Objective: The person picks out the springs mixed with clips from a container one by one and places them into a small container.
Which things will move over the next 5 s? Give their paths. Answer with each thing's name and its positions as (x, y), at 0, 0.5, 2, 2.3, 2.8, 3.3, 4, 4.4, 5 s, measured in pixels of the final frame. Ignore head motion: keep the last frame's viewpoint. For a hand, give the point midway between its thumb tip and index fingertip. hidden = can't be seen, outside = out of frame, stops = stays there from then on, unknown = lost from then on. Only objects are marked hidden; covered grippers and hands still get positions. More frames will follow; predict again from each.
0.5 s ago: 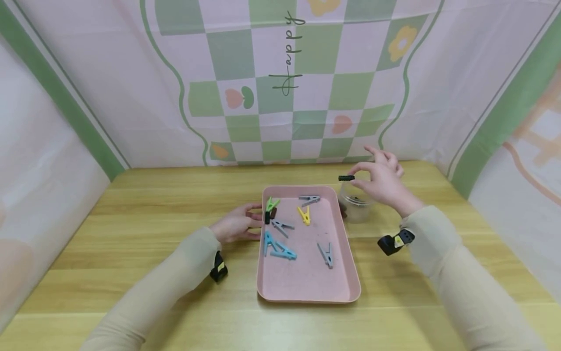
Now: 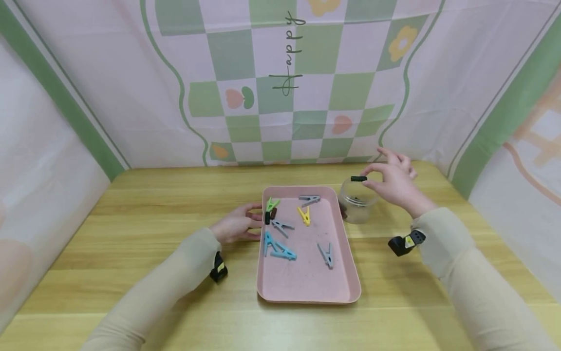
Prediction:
right hand: (375, 180) (376, 184) (365, 181) (359, 180) (353, 179) (334, 181) (302, 194) (292, 200) (289, 209)

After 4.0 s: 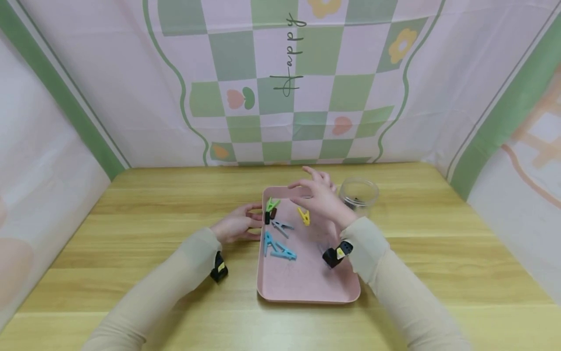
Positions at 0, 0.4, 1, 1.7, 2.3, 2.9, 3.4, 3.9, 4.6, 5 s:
right hand: (302, 194) (292, 200) (289, 209) (289, 213) (288, 213) (286, 216) (288, 214) (289, 213) (287, 212) (289, 207)

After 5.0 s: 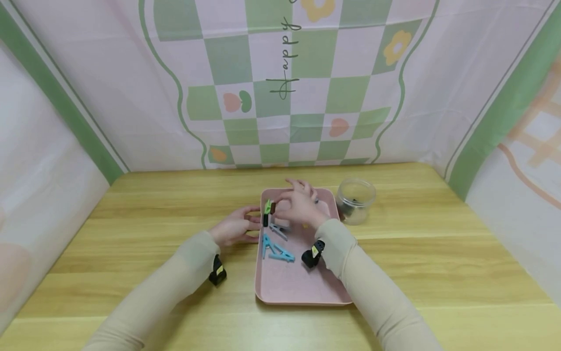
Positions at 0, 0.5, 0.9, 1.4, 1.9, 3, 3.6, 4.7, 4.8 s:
brown coil spring: (273, 208) (275, 201) (276, 195) (278, 192) (284, 189) (312, 192) (338, 190) (355, 188) (353, 192)
right hand: (286, 209) (288, 202) (289, 198) (291, 194) (297, 191) (326, 195) (352, 192) (369, 189) (369, 189)

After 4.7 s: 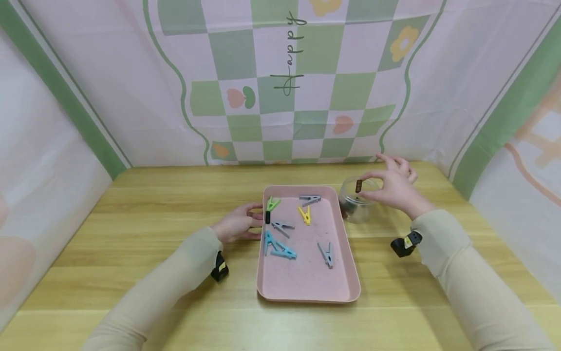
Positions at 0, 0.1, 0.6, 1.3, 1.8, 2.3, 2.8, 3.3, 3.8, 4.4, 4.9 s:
right hand: (372, 187) (372, 187) (370, 186) (359, 186) (339, 184) (327, 188) (304, 196) (287, 202) (282, 211) (281, 216) (280, 218)

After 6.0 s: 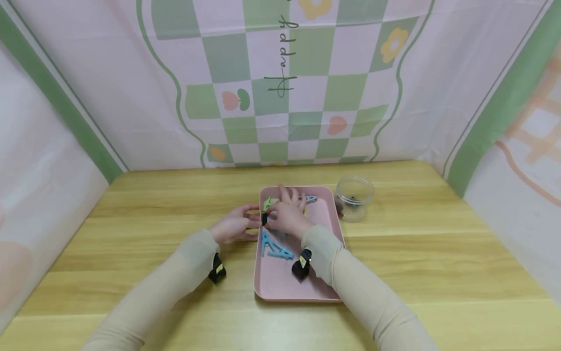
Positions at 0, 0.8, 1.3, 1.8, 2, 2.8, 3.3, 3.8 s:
dark green coil spring: (265, 219) (266, 218) (266, 212) (265, 203) (265, 197) (280, 182) (318, 175) hidden
right hand: (277, 219) (278, 217) (279, 213) (279, 204) (279, 199) (294, 183) (332, 176) unknown

